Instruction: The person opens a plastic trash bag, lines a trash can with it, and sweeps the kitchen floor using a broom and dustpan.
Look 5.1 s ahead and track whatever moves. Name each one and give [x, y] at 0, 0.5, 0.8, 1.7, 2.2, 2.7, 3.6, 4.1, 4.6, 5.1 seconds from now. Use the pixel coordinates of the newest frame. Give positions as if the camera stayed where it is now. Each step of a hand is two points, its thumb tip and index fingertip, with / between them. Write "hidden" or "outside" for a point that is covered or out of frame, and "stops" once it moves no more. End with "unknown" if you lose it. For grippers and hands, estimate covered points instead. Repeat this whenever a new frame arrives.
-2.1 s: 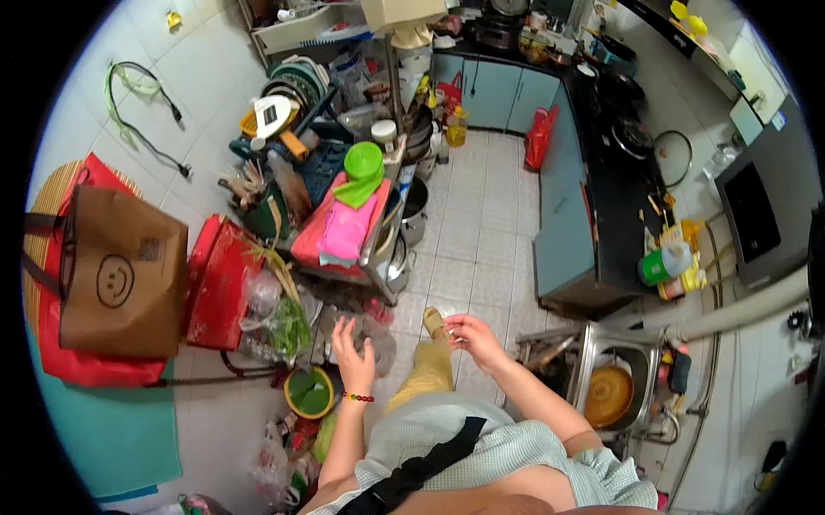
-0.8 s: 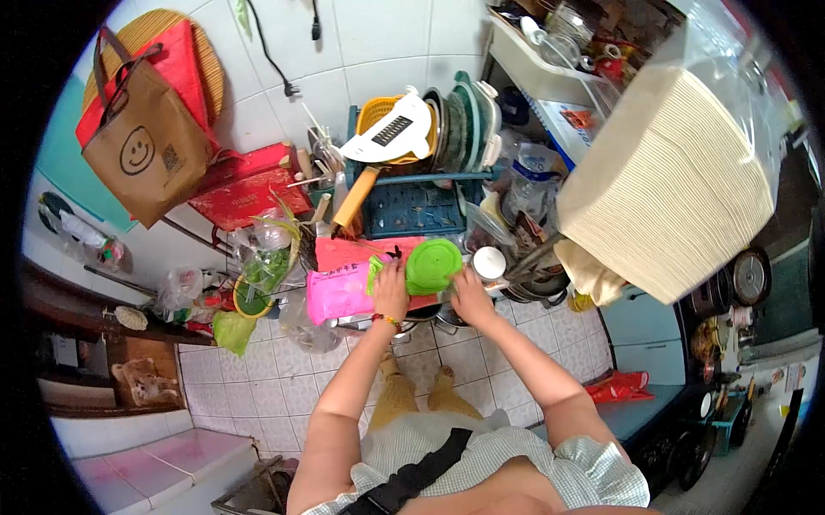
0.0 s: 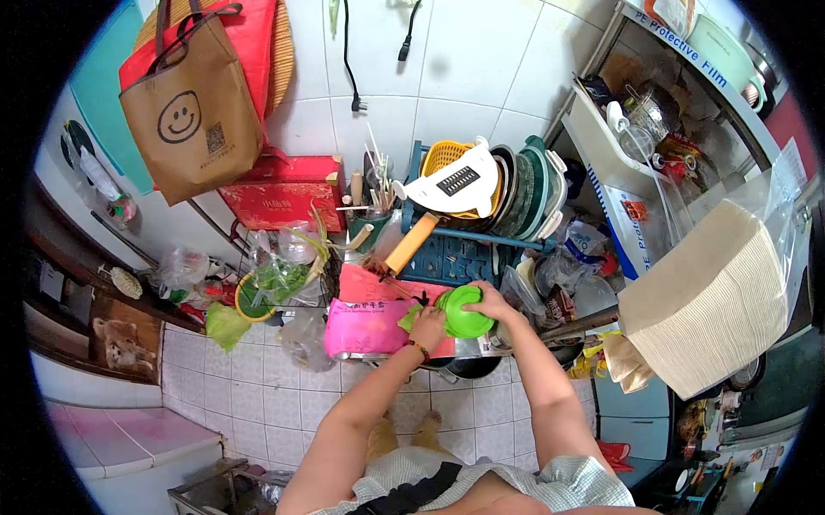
roll of green trash bags: [465, 312] [451, 434] [450, 404] [524, 268] [466, 325] [417, 395] [442, 431] [488, 437] [475, 441] [453, 447]
green plastic trash bag: hidden hidden hidden hidden hidden hidden hidden [376, 397] [391, 412] [391, 418]
left hand: [443, 328]/[442, 317] [434, 392]/[433, 381] [385, 362]/[389, 357] [349, 457]/[331, 400] [360, 377]/[384, 280] [350, 372]/[392, 359] [402, 429]/[421, 400] [414, 461]/[434, 432] [386, 412]/[381, 404] [399, 403]/[396, 402]
right hand: [464, 309]/[469, 286] [459, 389]/[443, 391] [488, 404]/[455, 395] [554, 318]/[487, 277] [497, 387]/[468, 324] [455, 428]/[463, 344] [479, 445]/[483, 390] [500, 406]/[455, 398] [492, 407]/[437, 396] [460, 411]/[437, 414]

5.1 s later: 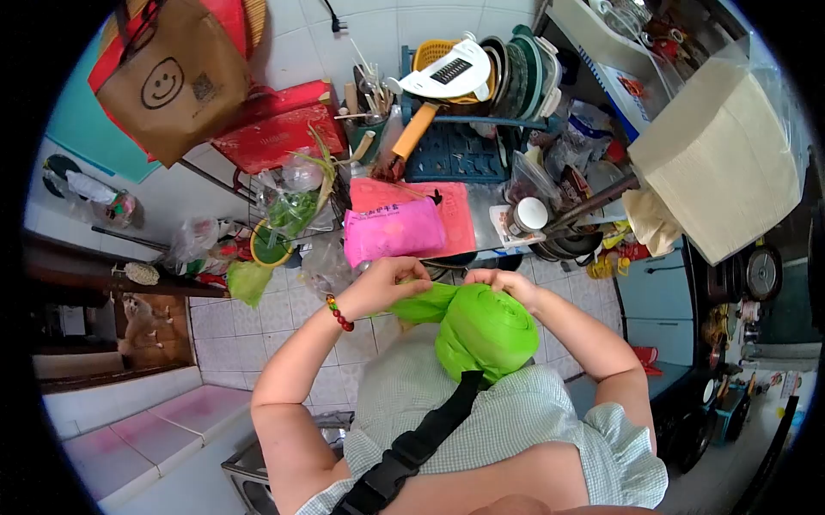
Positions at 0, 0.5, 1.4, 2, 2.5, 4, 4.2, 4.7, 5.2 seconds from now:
roll of green trash bags: [487, 332] [495, 340] [502, 332] [497, 330] [497, 334] [502, 351] [506, 352] [517, 352] [537, 328]
green plastic trash bag: [420, 304] [431, 311] [443, 304] [450, 299] [449, 303] [446, 317] [439, 323] [378, 298] [368, 292]
left hand: [426, 283]/[423, 285] [449, 280]/[444, 281] [455, 275]/[447, 284] [456, 270]/[459, 278] [452, 277]/[457, 282] [454, 295]/[447, 296] [451, 310]/[435, 311] [378, 267]/[372, 278] [342, 261]/[353, 263]
right hand: [489, 287]/[466, 294] [457, 298]/[463, 298] [463, 285]/[468, 288] [466, 275]/[474, 286] [464, 283]/[477, 290] [463, 312]/[463, 318] [467, 313]/[474, 326] [490, 302]/[488, 319] [566, 291]/[521, 297]

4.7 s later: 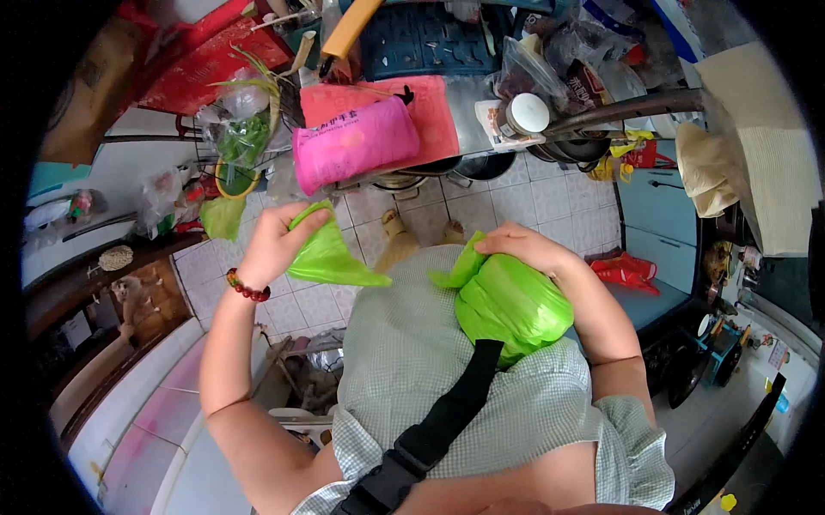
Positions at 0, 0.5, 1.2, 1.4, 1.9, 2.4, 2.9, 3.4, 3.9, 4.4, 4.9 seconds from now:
roll of green trash bags: [513, 306] [538, 272] [439, 109] [443, 109] [443, 109] [443, 109] [443, 109] [443, 109] hidden hidden hidden
green plastic trash bag: [329, 255] [317, 245] [329, 303] [324, 310] [219, 363] [201, 355] [169, 302] [143, 303] [148, 356] [130, 364] [98, 352]
pink plastic package: [356, 143] [356, 143] [356, 143] [356, 143] [367, 170] [432, 192] [336, 109] [342, 106] [342, 106] hidden hidden
left hand: [322, 215]/[318, 228] [278, 214]/[294, 210] [298, 312]/[303, 299] [306, 324]/[306, 311] [207, 377]/[212, 367] [193, 366]/[195, 356] [156, 310]/[160, 301] [151, 325]/[154, 315] [156, 372]/[162, 374] [134, 372]/[138, 371] [104, 373]/[107, 370]
right hand: [478, 245]/[476, 264] [579, 232]/[518, 230] [454, 99]/[468, 107] [388, 218]/[385, 185] [359, 167]/[349, 166] [364, 219]/[380, 207] [254, 171]/[263, 145] [150, 309]/[151, 307] [145, 349]/[147, 349] [130, 370]/[131, 363] [88, 338]/[90, 333]

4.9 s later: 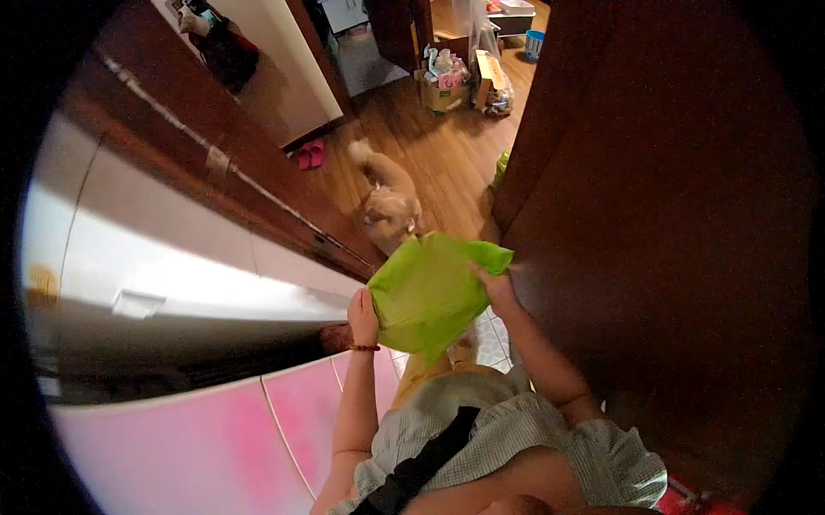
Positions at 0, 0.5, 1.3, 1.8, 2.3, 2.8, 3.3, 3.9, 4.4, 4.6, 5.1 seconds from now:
green plastic trash bag: [431, 294] [434, 130] [441, 35] [428, 60] [484, 27] [529, 18] [581, 16] [591, 9] outside stops
left hand: [367, 290]/[374, 293] [408, 117]/[417, 120] [435, 31]/[434, 33] [447, 65]/[437, 68] [473, 34]/[477, 33] [516, 15]/[520, 12] [571, 17]/[575, 10] [584, 7]/[582, 6] outside stops
right hand: [471, 267]/[473, 260] [448, 130]/[456, 117] [443, 44]/[445, 47] [476, 54]/[475, 56] [494, 20]/[491, 30] [541, 27]/[538, 29] [579, 15]/[574, 17] [585, 3]/[586, 6] outside/[590, 1] stops

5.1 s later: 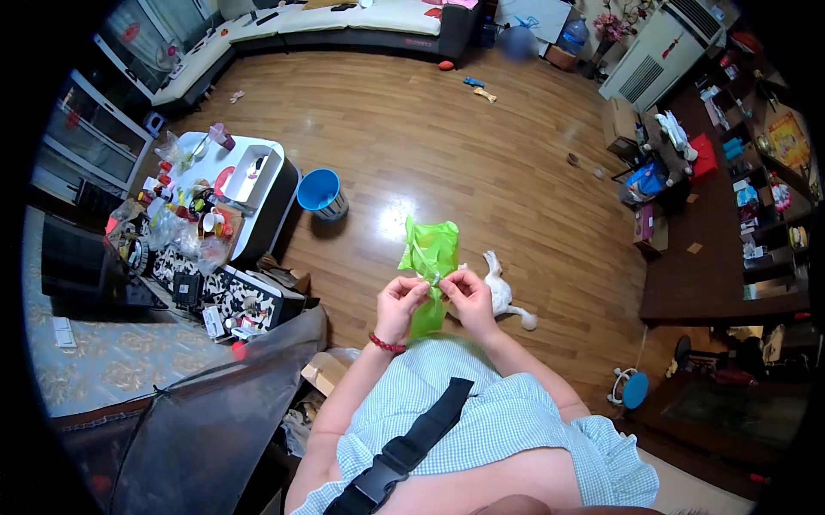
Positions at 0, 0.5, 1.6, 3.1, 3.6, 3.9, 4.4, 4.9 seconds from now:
green plastic trash bag: [431, 260] [440, 271] [304, 250] [292, 68] [280, 65] [266, 94] [275, 102] [187, 30]
left hand: [422, 285]/[419, 285] [411, 263]/[415, 262] [277, 268]/[280, 269] [276, 80]/[278, 82] [263, 81]/[265, 75] [243, 117]/[248, 114] [241, 147]/[244, 146] [176, 71]/[169, 74]
right hand: [444, 283]/[444, 284] [448, 273]/[449, 273] [299, 266]/[301, 264] [308, 59]/[309, 59] [273, 78]/[277, 74] [286, 77]/[285, 78] [293, 63]/[292, 68] [206, 16]/[198, 14]

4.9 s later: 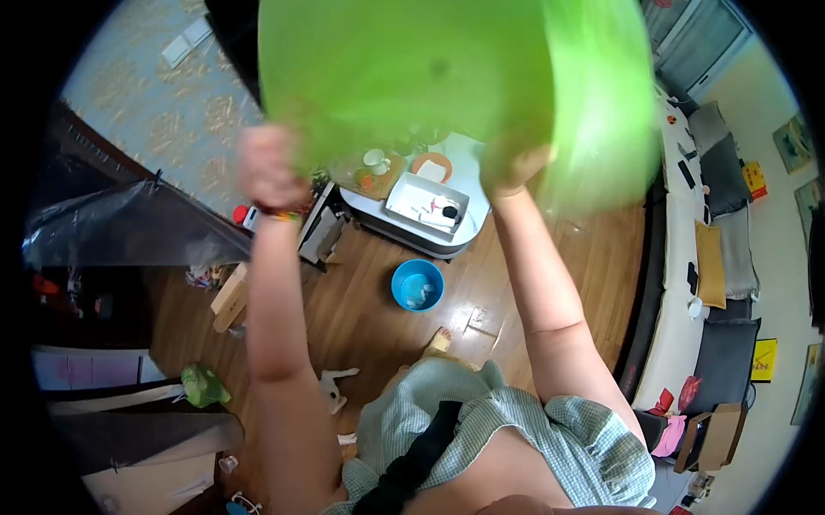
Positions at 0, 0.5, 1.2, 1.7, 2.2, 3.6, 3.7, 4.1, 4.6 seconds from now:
green plastic trash bag: [451, 84] [413, 368] [465, 309] [454, 283] [413, 285] [411, 279] [415, 281] [413, 285] [419, 288]
left hand: [295, 147]/[300, 128] [355, 354]/[356, 355] [520, 339]/[525, 329] [442, 298]/[445, 304] [402, 299]/[407, 300] [373, 278]/[376, 275] [380, 283]/[384, 282] [396, 292]/[391, 288] [420, 320]/[421, 317]
right hand: [517, 120]/[533, 88] [467, 345]/[467, 339] [471, 336]/[468, 333] [447, 288]/[446, 286] [414, 291]/[414, 290] [438, 257]/[434, 252] [436, 261]/[432, 258] [433, 277]/[431, 270] [449, 294]/[442, 292]

